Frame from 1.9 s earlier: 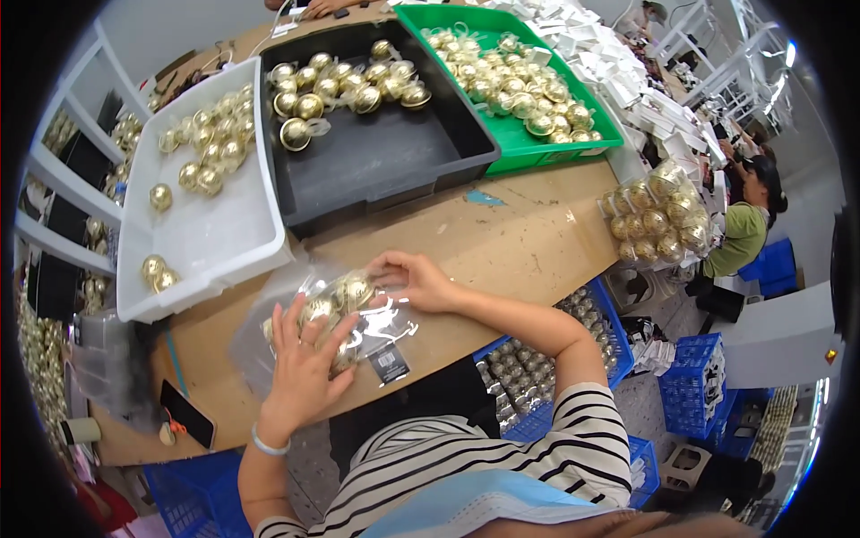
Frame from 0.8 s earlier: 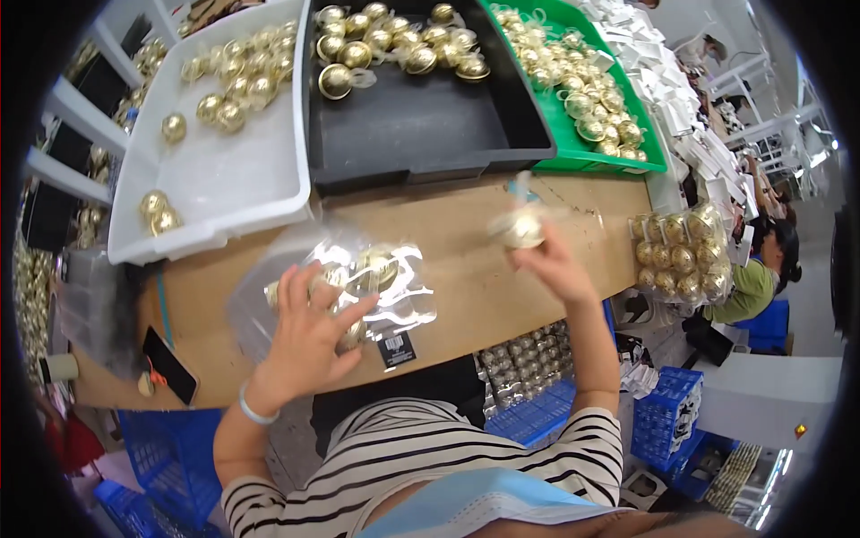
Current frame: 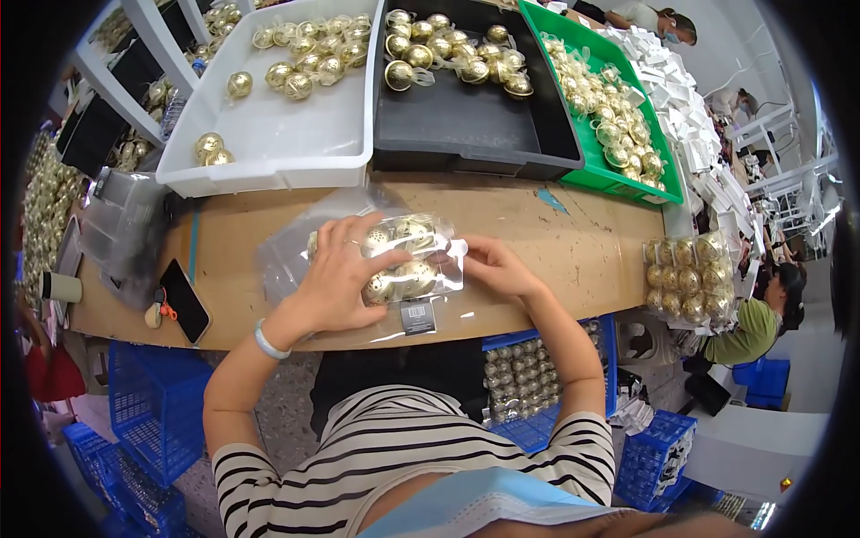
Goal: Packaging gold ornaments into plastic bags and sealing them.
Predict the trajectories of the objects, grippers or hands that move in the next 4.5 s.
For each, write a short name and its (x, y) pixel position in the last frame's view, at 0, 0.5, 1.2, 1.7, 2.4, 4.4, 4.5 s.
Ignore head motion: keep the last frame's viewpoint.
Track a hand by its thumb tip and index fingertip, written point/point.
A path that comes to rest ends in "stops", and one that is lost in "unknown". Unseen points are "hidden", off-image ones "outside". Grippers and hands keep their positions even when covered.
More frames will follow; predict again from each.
clear plastic package of gold ornaments: (386, 258) (341, 262) (331, 283) (343, 298) (355, 318) (341, 310) (339, 309)
gold ball ornament with ribbon: (415, 278) (385, 281) (363, 288) (373, 303) (387, 323) (367, 300) (367, 298)
left hand: (378, 302)/(403, 257) (377, 308)/(353, 280) (362, 333)/(289, 264) (361, 330)/(323, 296) (370, 340)/(340, 309) (304, 322)/(277, 346) (302, 321)/(276, 349)
right hand: (444, 267)/(429, 252) (399, 260)/(354, 216) (373, 336)/(364, 257) (365, 262)/(352, 248) (360, 306)/(367, 275) (371, 319)/(375, 303) (370, 320)/(372, 305)

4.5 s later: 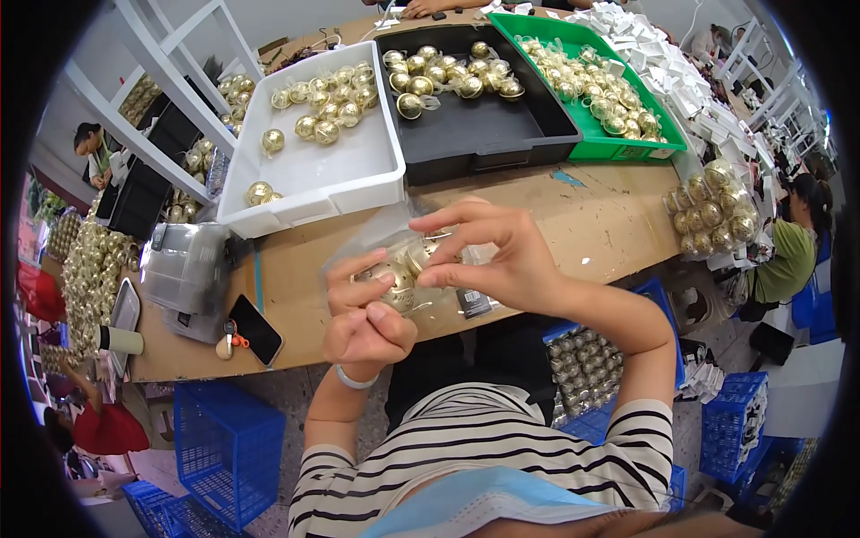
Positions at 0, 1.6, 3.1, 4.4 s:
clear plastic package of gold ornaments: (408, 272) (743, 200) hidden hidden
clear plastic package with black label: hidden (413, 262) (437, 285) (425, 285)
left hand: (379, 292)/(361, 303) (389, 274)/(356, 225) (442, 314)/(447, 278) (416, 320)/(386, 295)
right hand: (435, 280)/(435, 266) (783, 217)/(793, 238) (470, 323)/(463, 318) (464, 303)/(486, 238)

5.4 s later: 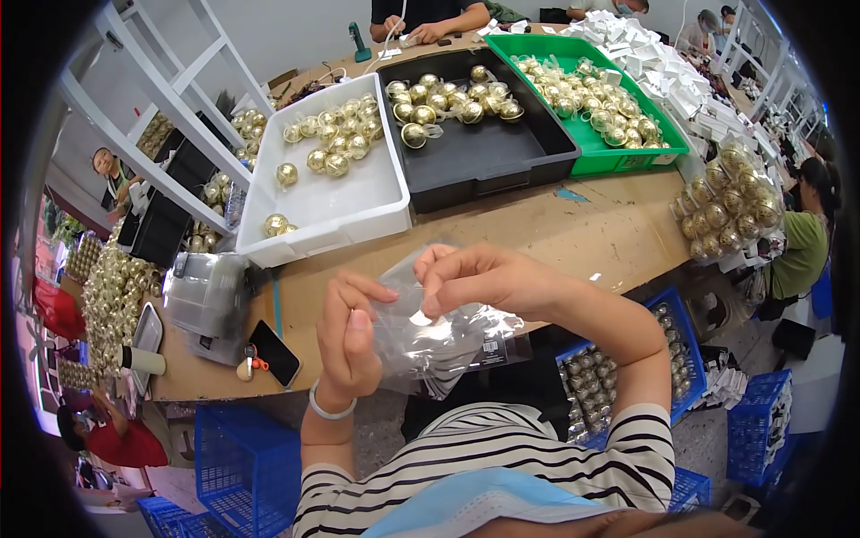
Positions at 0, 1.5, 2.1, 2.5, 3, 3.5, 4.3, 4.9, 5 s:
clear plastic package with black label: (427, 327) (399, 307) (422, 308) (420, 308) (439, 301) (453, 297) (439, 300) (424, 300) (424, 297)
gold ball ornament with ribbon: (274, 226) (274, 226) (274, 226) (346, 199) (442, 197) (545, 254) (495, 283) (414, 286) (413, 285)
left hand: (361, 311)/(368, 311) (458, 352)/(405, 368) (356, 329)/(356, 329) (434, 342)/(402, 298) (447, 344)/(435, 297) (440, 341)/(434, 291) (439, 336)/(422, 280) (438, 338)/(436, 289) (438, 338)/(435, 284)
right hand: (433, 308)/(437, 316) (442, 296)/(437, 251) (310, 218)/(271, 221) (356, 212)/(348, 204) (462, 216)/(444, 176) (559, 281)/(534, 247) (512, 302)/(501, 267) (442, 299)/(433, 276) (436, 291)/(431, 277)

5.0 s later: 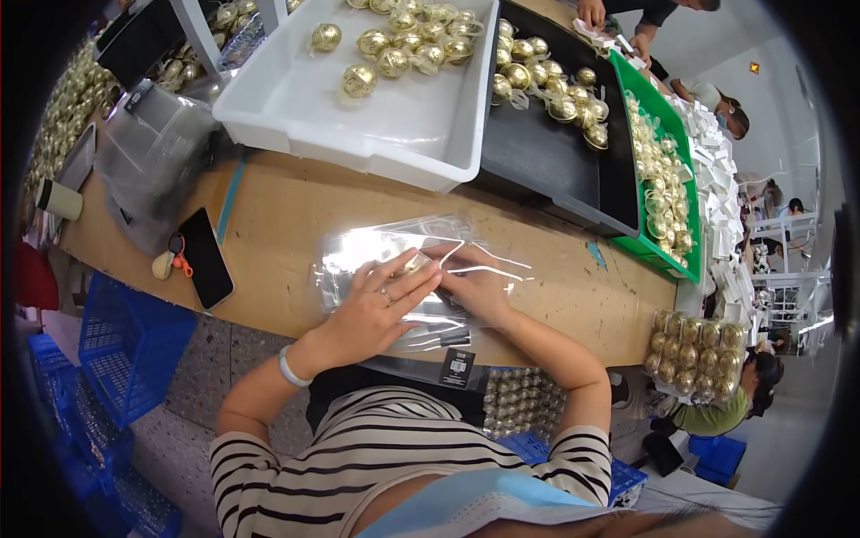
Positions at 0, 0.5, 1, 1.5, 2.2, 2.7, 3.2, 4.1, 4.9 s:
clear plastic package with black label: (414, 280) (414, 278) (425, 282) (424, 287) (421, 289) (426, 281) (433, 284) (427, 280) (442, 279)
gold ball ornament with ribbon: (414, 266) (391, 254) (399, 257) (385, 254) (385, 267) (393, 251) (400, 251) (395, 252) (408, 248)
gold ball ornament with ribbon: (359, 81) (359, 81) (370, 85) (578, 252) (444, 304) (401, 289) (400, 289) (401, 289) hidden
gold ball ornament with ribbon: (595, 136) (595, 136) (595, 136) (595, 136) (595, 136) (595, 136) (594, 137) (439, 262) (443, 261)
left hand: (404, 327)/(438, 278) (405, 325)/(437, 278) (419, 327)/(445, 282) (404, 323)/(419, 274) (404, 327)/(418, 276) (409, 328)/(434, 281) (408, 328)/(436, 284) (405, 323)/(447, 279) (415, 322)/(454, 285)
right hand: (427, 275)/(427, 254) (427, 287)/(419, 273) (387, 106)/(350, 85) (556, 264)/(583, 231) (456, 319)/(440, 285) (415, 299)/(408, 285) (578, 153)/(600, 133) (442, 288)/(441, 250) (568, 117)/(592, 127)

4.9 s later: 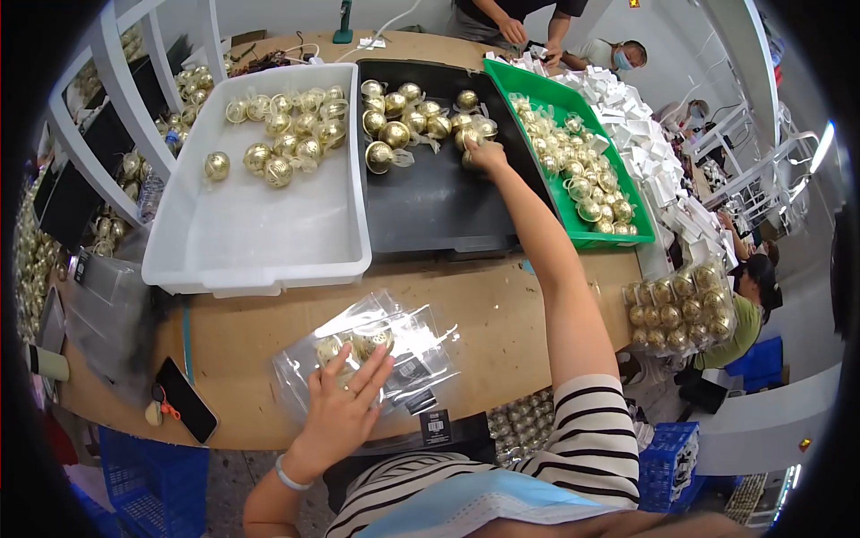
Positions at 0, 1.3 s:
gold ball ornament with ribbon: (474, 157) (392, 373)
right hand: (453, 144)/(482, 141) (410, 385)/(382, 360)

